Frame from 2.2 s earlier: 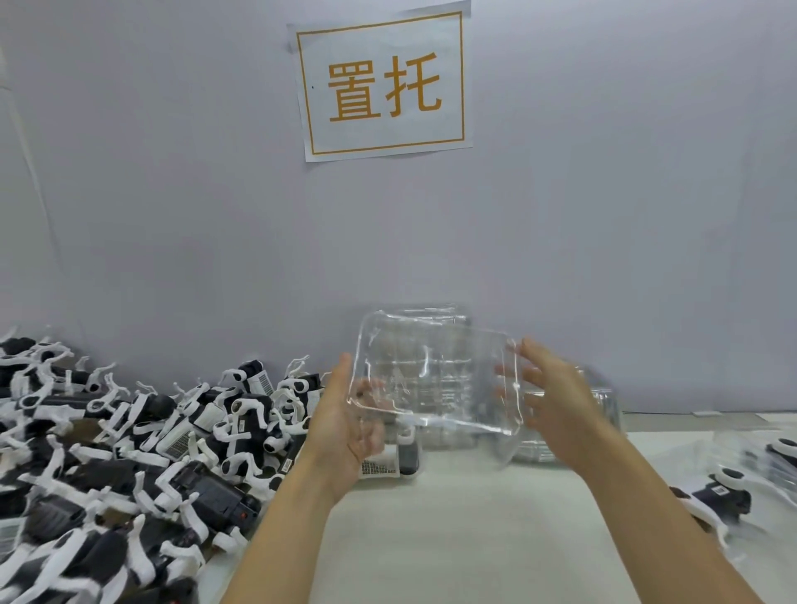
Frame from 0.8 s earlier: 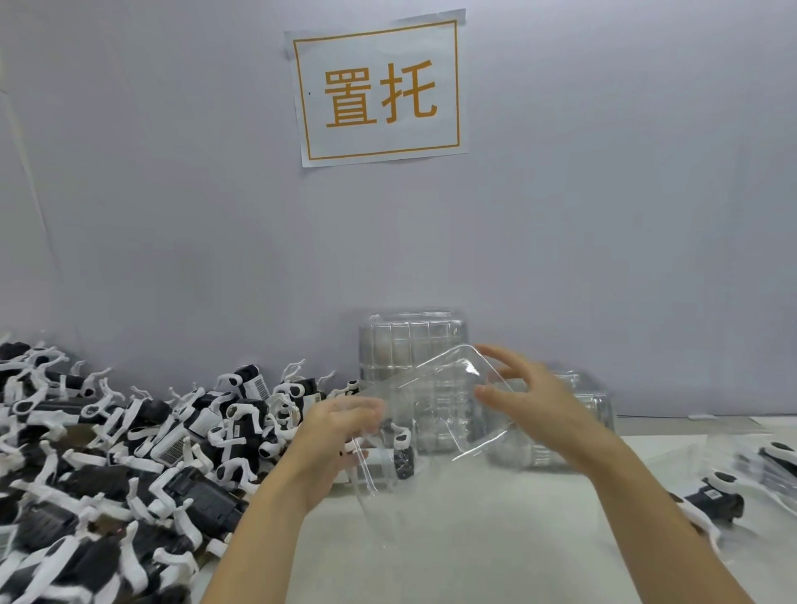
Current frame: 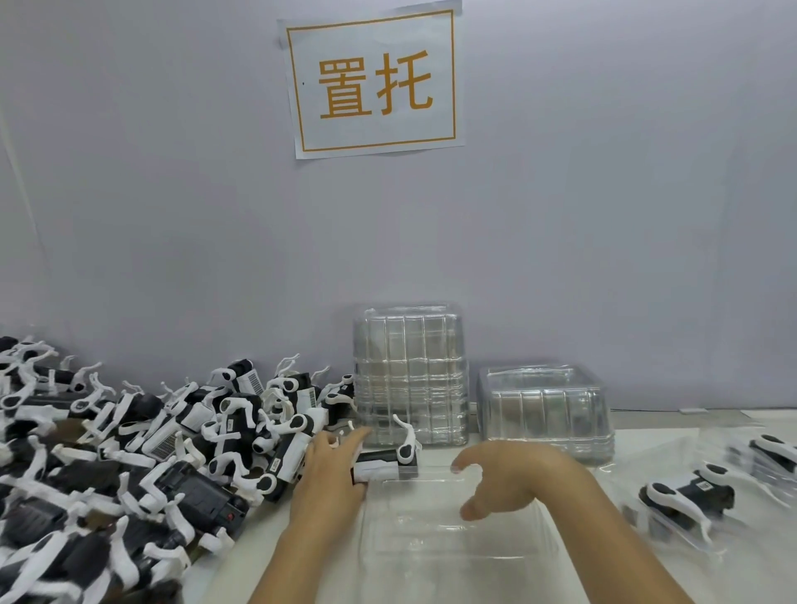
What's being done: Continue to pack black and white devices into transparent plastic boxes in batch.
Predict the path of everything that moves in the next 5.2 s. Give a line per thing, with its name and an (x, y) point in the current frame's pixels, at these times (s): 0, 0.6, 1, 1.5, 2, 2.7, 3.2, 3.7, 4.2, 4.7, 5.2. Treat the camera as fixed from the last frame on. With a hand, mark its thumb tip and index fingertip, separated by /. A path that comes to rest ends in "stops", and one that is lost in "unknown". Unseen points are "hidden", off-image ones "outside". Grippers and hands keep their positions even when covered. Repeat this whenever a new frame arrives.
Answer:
clear plastic tray: (455, 536) (455, 536) (455, 536) (455, 536) (454, 535) (441, 529) stops
black and white robot dog device: (384, 462) (364, 372) (414, 384) (410, 407) (434, 475) (414, 479) (417, 482) (415, 486) (418, 491) (418, 499) (420, 498)
left hand: (353, 474)/(367, 420) (336, 369)/(350, 378) (386, 341)/(397, 371) (367, 352)/(396, 380) (398, 472)/(414, 473) (388, 448)/(398, 454) (383, 459)/(394, 459) (383, 460)/(394, 456) (381, 480)/(394, 457) (374, 493)/(392, 460) (408, 492)/(404, 469)
right hand: (456, 508)/(448, 458) (421, 416)/(440, 329) (413, 400)/(417, 368) (411, 411)/(418, 413) (437, 483)/(426, 450) (416, 485)/(407, 467) (414, 482)/(411, 471) (416, 486)/(417, 480) (418, 497)/(403, 472) (417, 500)/(402, 467) (414, 500)/(402, 465)

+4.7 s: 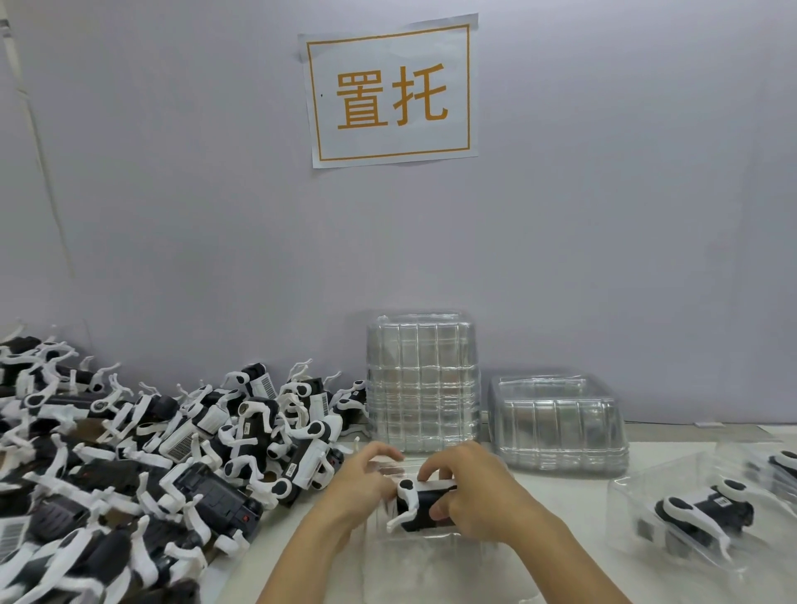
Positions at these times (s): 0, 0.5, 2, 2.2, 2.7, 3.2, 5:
clear plastic tray: (451, 539) (452, 538) (452, 538) (451, 531) (454, 532) (455, 532) (439, 413)
black and white robot dog device: (431, 507) (434, 506) (435, 503) (415, 504) (436, 502) (436, 502) (431, 400)
left hand: (387, 500)/(405, 467) (421, 500)/(417, 476) (392, 438)/(393, 452) (385, 454)/(402, 468) (384, 465)/(402, 471) (383, 461)/(403, 468) (461, 466)/(434, 396)
right hand: (429, 508)/(415, 474) (427, 508)/(415, 473) (413, 461)/(412, 434) (392, 485)/(383, 483) (435, 471)/(410, 464) (464, 471)/(452, 471) (525, 441)/(505, 433)

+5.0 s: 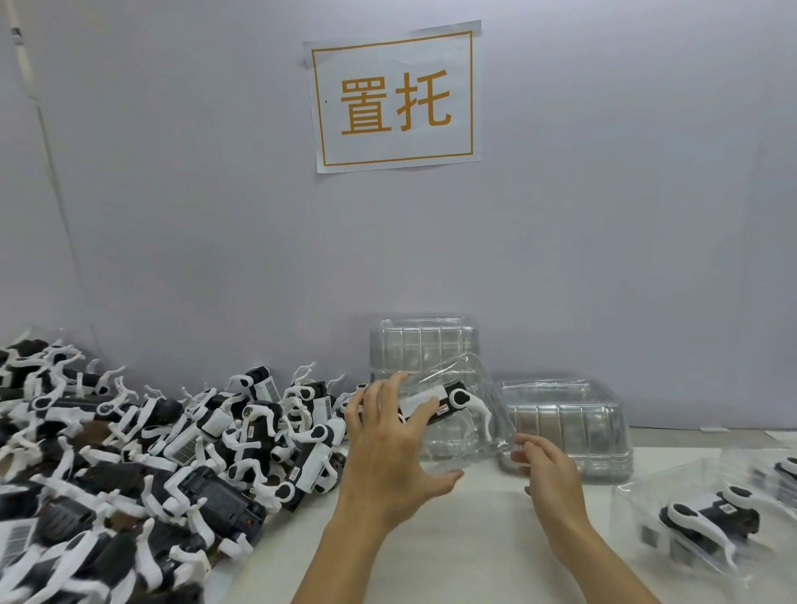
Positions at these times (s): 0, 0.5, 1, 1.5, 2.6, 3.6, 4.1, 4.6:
clear plastic tray: (442, 417) (395, 415) (390, 417) (455, 472) (676, 517) stops
black and white robot dog device: (433, 405) (398, 400) (395, 399) (459, 470) (663, 488) stops
left hand: (463, 471)/(437, 401) (374, 387)/(399, 392) (321, 392)/(373, 388) (470, 488)/(462, 450) (444, 464)/(419, 485) (572, 517)/(594, 500) (441, 485)/(464, 478) (445, 483)/(464, 476)
right hand: (528, 446)/(508, 438) (524, 450)/(501, 443) (510, 455)/(489, 452) (565, 404)/(542, 397) (505, 427)/(496, 411) (525, 415)/(502, 403) (525, 418)/(522, 415) (532, 404)/(520, 404)

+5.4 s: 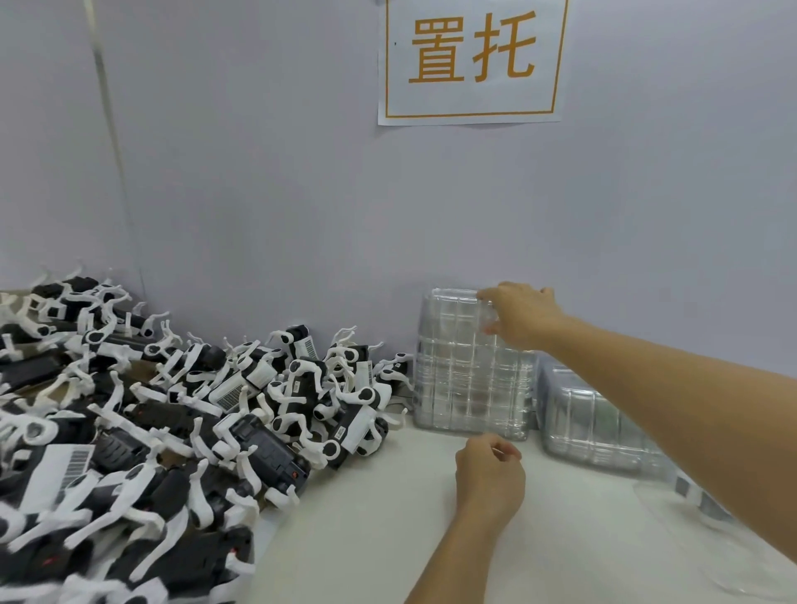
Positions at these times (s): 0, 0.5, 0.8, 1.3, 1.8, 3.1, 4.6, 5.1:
ribbed clear plastic cover: (471, 311) (477, 241) (464, 246) (483, 333) (491, 337) (494, 341) (524, 289) (524, 289)
clear plastic tray: hidden hidden hidden hidden hidden hidden (624, 312) (550, 245)
black and white robot dog device: (352, 430) (352, 430) (352, 430) (352, 430) (352, 430) (352, 430) (352, 430) (351, 387)
left hand: (501, 457)/(520, 456) (497, 440)/(518, 433) (459, 347)/(456, 340) (485, 339)/(477, 341) (477, 330)/(500, 333) (442, 331)/(467, 329) (472, 360)/(461, 347) (370, 384)/(363, 380)
right hand: (484, 324)/(480, 295) (526, 251)/(502, 237) (509, 268)/(494, 244) (500, 343)/(517, 320) (511, 343)/(527, 323) (537, 342)/(542, 323) (631, 349)/(630, 320) (586, 292)/(592, 259)

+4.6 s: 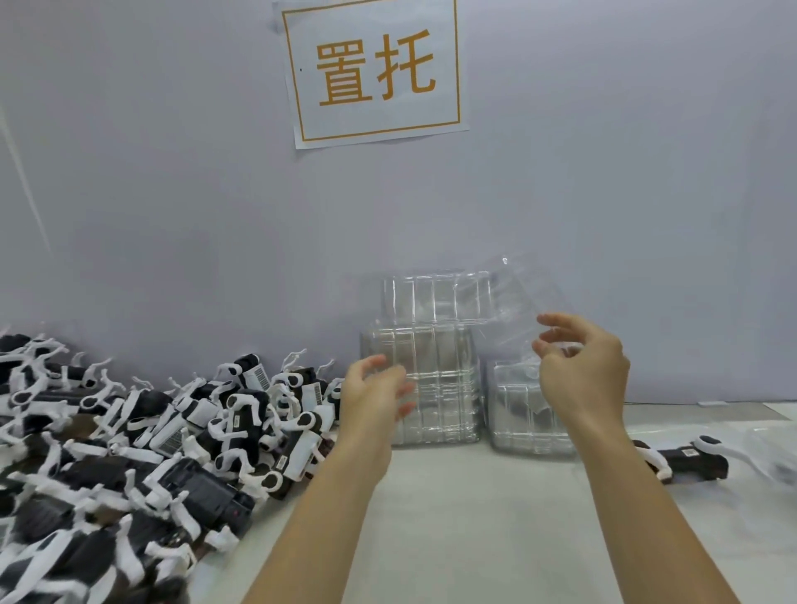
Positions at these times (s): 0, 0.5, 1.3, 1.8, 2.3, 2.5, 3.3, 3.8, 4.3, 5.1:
clear plastic tray: (523, 311) (416, 265) (468, 528) (468, 528) (468, 528) (468, 528) (470, 521) (462, 511) stops
black and white robot dog device: (298, 455) (290, 414) (306, 392) (401, 352) (427, 368) (421, 389) (460, 406) (430, 452) (429, 435) (436, 461)
left hand: (401, 372)/(389, 360) (305, 410)/(297, 406) (320, 405)/(295, 408) (396, 342)/(417, 368) (373, 329)/(398, 327) (373, 338)/(409, 344) (402, 468)/(420, 446) (394, 454)/(417, 444) (392, 449)/(410, 453) (403, 434)/(412, 436)
right hand: (540, 344)/(536, 316) (472, 301)/(463, 272) (428, 442)/(421, 433) (387, 385)/(401, 345) (440, 378)/(423, 371) (442, 405)/(416, 388) (455, 422)/(458, 404) (436, 470)/(426, 455) (451, 447)/(423, 438) (444, 481)/(416, 459)

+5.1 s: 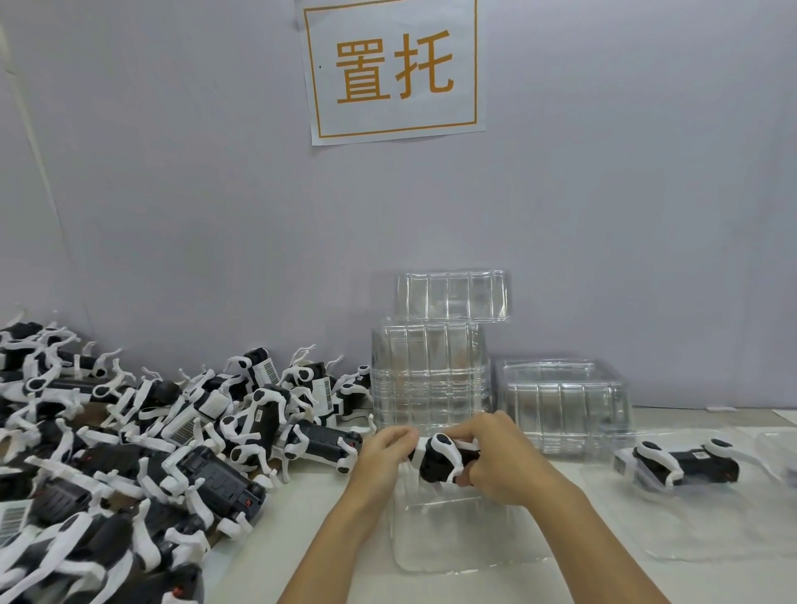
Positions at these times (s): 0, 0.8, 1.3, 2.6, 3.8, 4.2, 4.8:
black and white robot dog device: (446, 457) (444, 471) (446, 477) (458, 470) (442, 471) (452, 472) (464, 471)
left hand: (414, 430)/(422, 432) (405, 459)/(413, 436) (406, 469)/(414, 446) (439, 443)/(425, 457) (407, 426)/(422, 436) (407, 429)/(423, 432) (494, 493)/(470, 459)
right hand: (454, 477)/(427, 454) (458, 476)/(434, 456) (451, 480)/(431, 448) (482, 445)/(485, 435) (440, 446)/(421, 438) (478, 444)/(466, 440) (479, 442)/(463, 431)

